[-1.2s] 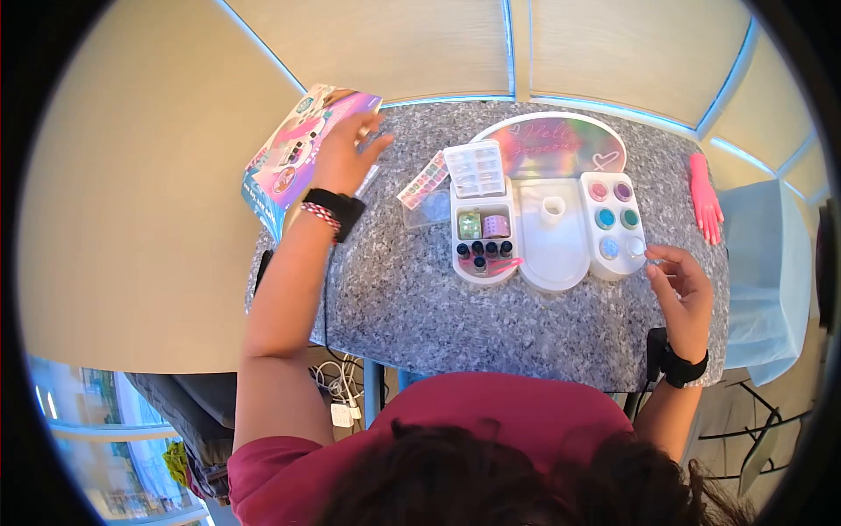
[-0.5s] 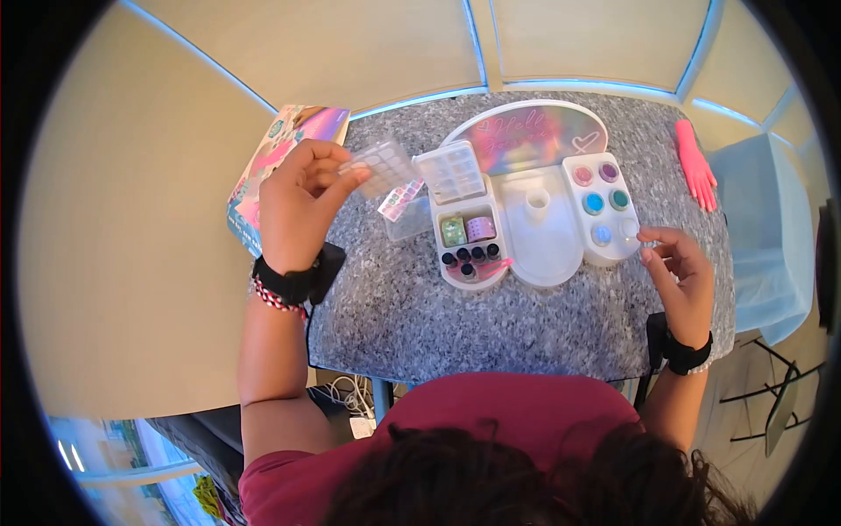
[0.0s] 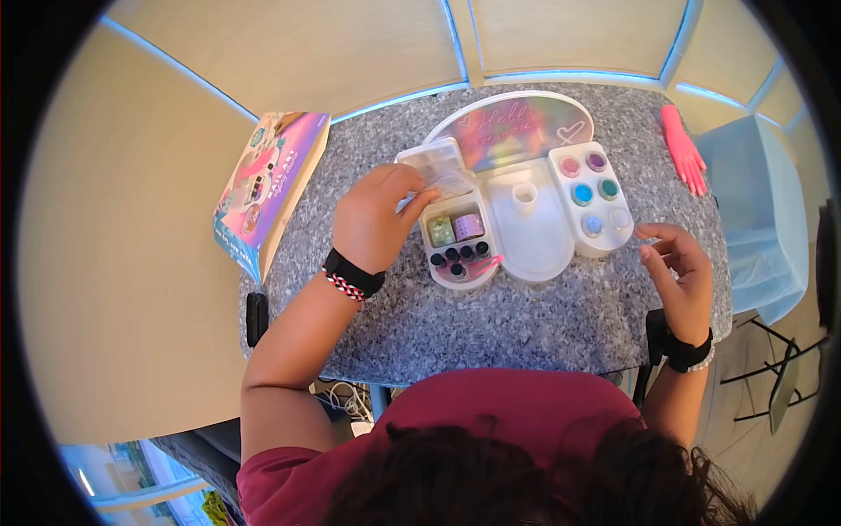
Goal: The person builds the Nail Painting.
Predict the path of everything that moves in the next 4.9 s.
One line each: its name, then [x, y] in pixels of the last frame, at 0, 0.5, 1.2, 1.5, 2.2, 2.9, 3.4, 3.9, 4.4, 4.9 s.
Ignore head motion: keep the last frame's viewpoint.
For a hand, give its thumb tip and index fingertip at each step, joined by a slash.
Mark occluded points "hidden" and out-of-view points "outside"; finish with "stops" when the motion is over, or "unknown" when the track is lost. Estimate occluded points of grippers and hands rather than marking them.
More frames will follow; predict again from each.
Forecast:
colorful nail sticker strip: hidden hidden [396, 181] [386, 202] [380, 199] [383, 201] [387, 203] [453, 190] stops
left hand: [431, 190]/[417, 180] [419, 194]/[436, 179] [406, 234]/[401, 196] [383, 217]/[369, 174] [398, 193]/[374, 161] [378, 213]/[363, 188] [375, 219]/[360, 207] [404, 210]/[381, 183] [394, 234]/[384, 220] [383, 243]/[375, 227]
right hand: [642, 248]/[643, 229] [632, 247]/[632, 228] [626, 246]/[626, 226] [600, 241]/[597, 220] [452, 171]/[442, 160] [461, 187]/[433, 172] [454, 185]/[439, 170] [453, 176]/[455, 162] [465, 186]/[464, 177] [550, 185]/[551, 139]

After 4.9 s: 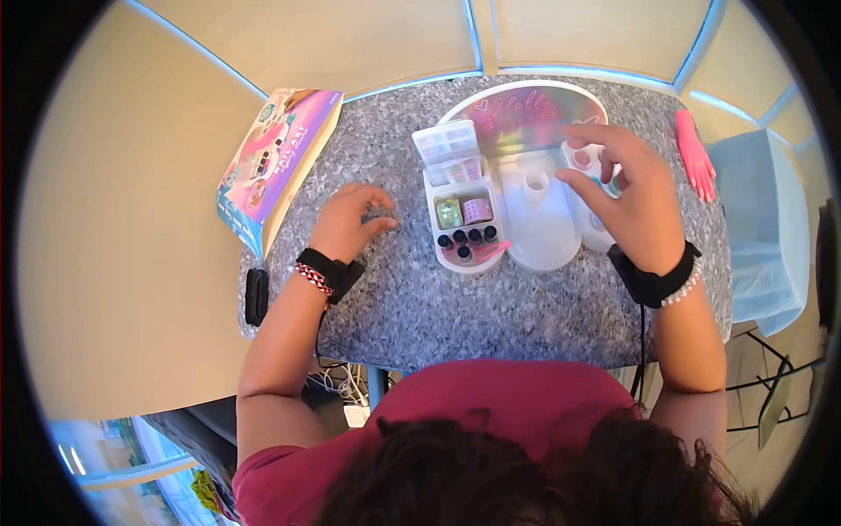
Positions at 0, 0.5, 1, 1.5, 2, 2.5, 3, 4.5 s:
pink practice hand: [694, 155] [694, 155] [694, 155] [694, 155] [696, 145] [666, 145] [551, 168] [541, 155]
transparent sticker sheet: [388, 213] [440, 186] [446, 174] [441, 173] hidden hidden hidden hidden
left hand: [391, 223]/[383, 206] [435, 191]/[423, 191] [432, 181]/[429, 177] [422, 186]/[421, 177] [423, 196]/[419, 169] [424, 199]/[420, 171] [424, 198]/[424, 172] [350, 171]/[366, 195]
right hand: [567, 174]/[571, 129] [658, 205]/[669, 172] [659, 209]/[668, 181] [610, 236]/[632, 180] [672, 175]/[692, 142] [680, 142]/[663, 122] [555, 209]/[565, 152] [702, 182]/[684, 201]

